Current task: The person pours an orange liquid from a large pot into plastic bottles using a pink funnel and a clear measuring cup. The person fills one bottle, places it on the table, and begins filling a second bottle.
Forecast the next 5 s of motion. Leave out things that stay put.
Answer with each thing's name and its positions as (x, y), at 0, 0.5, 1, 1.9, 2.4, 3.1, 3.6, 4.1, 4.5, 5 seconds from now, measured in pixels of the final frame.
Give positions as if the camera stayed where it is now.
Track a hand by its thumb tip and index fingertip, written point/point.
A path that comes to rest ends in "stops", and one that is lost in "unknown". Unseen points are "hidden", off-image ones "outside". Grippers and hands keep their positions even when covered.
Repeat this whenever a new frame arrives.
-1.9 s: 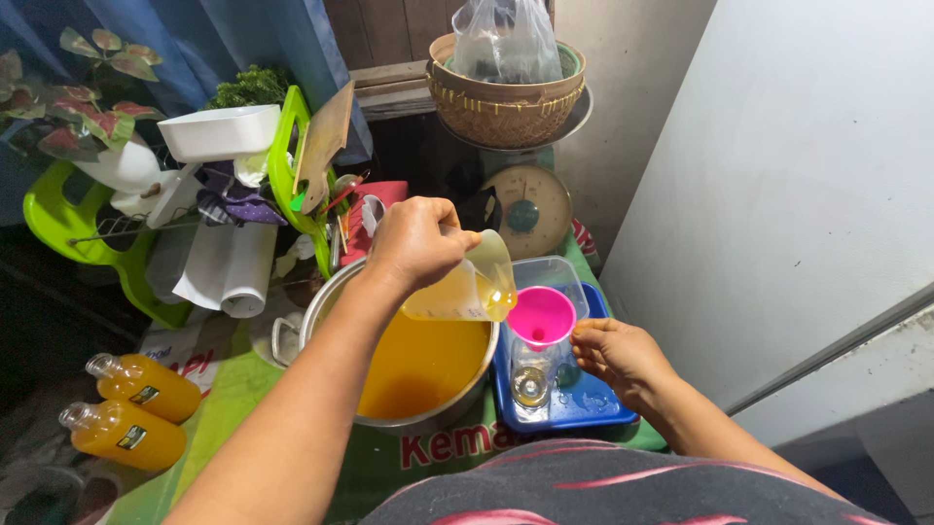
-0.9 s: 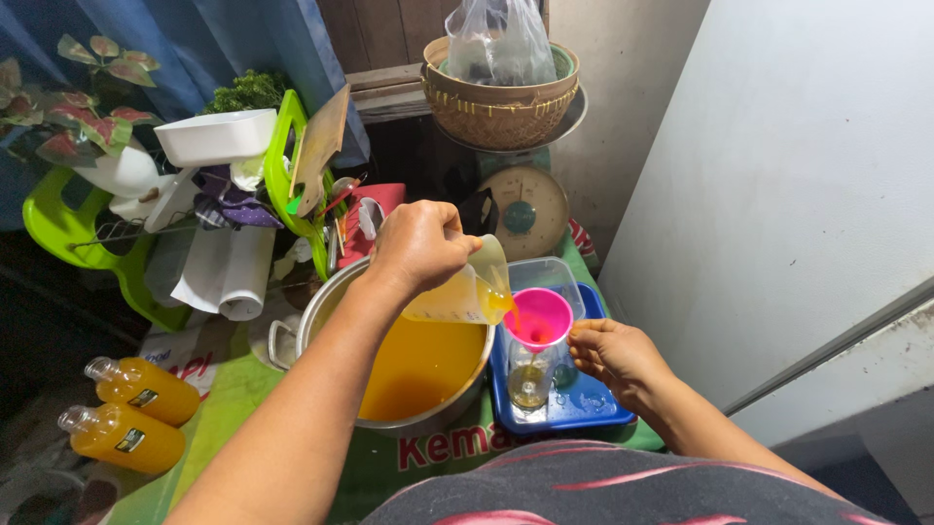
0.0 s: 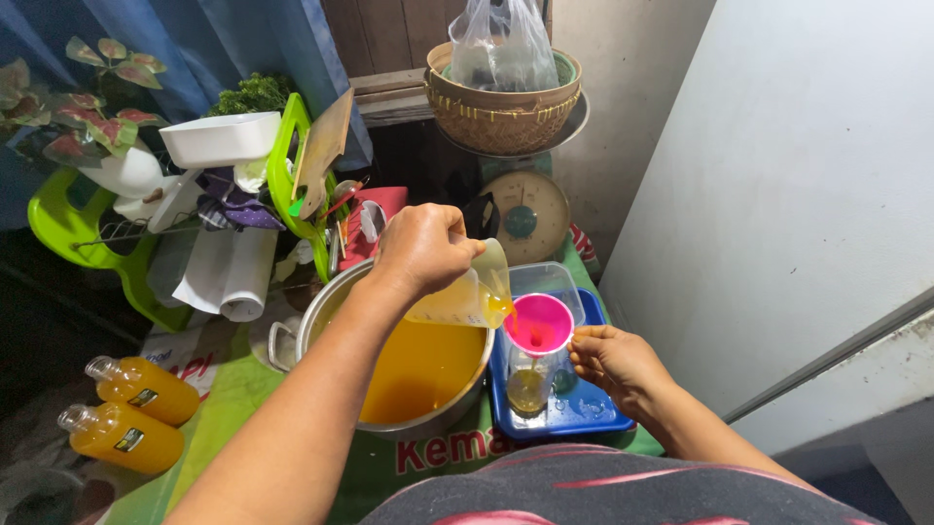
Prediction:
left hand: (480, 250)/(456, 248) (486, 250)/(460, 250) (490, 251)/(465, 249) (470, 255)/(449, 258) (457, 249)/(433, 253) (449, 249)/(427, 251) (479, 253)/(456, 253) (494, 255)/(467, 254) stops
right hand: (576, 339)/(572, 336) (576, 338)/(572, 337) (577, 339)/(571, 337) (587, 324)/(578, 338) (562, 383)/(556, 357) (593, 325)/(583, 339) (567, 332)/(571, 348) stops

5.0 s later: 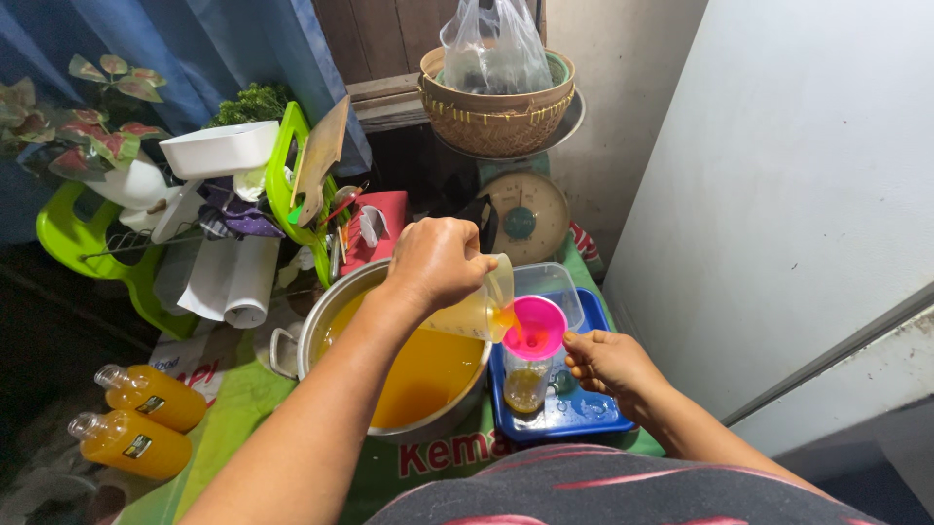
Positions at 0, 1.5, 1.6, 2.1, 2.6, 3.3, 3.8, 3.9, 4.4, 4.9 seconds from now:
clear plastic measuring cup: (471, 305) (474, 302) (474, 302) (477, 305) (481, 304) (479, 298) (457, 302) (434, 304) (358, 357) (356, 367)
left hand: (495, 264)/(468, 263) (500, 263)/(473, 262) (501, 262)/(474, 261) (505, 265)/(480, 265) (510, 269)/(489, 273) (519, 290)/(504, 285) (465, 266)/(445, 266) (433, 271)/(411, 275) (383, 337)/(370, 335) (410, 364)/(405, 365)

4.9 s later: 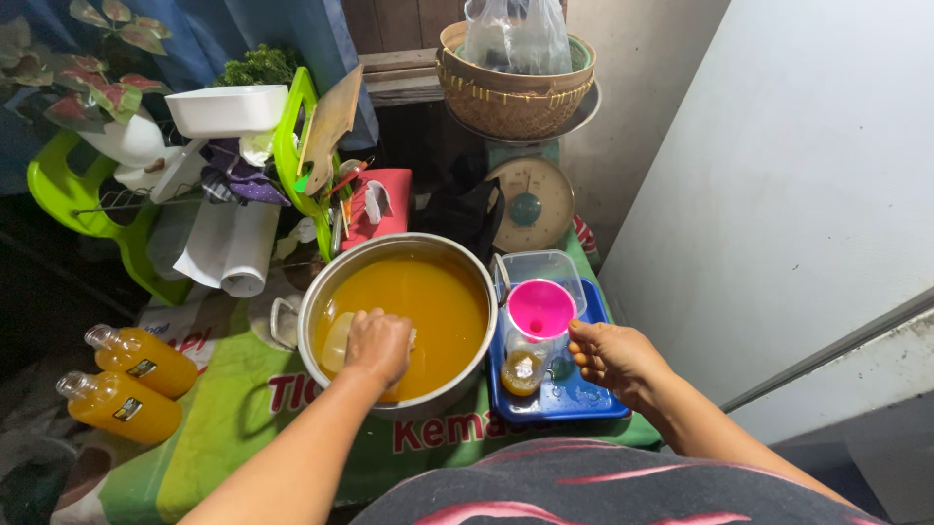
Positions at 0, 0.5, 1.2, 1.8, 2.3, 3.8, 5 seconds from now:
clear plastic measuring cup: (355, 343) (402, 351) (431, 299) (442, 273) (443, 279) (463, 291) (466, 295)
left hand: (409, 342)/(403, 343) (407, 321)/(390, 328) (401, 270)/(394, 288) (409, 242)/(399, 262) (417, 246)/(400, 264) (461, 251)/(439, 256) (470, 253)/(447, 257)

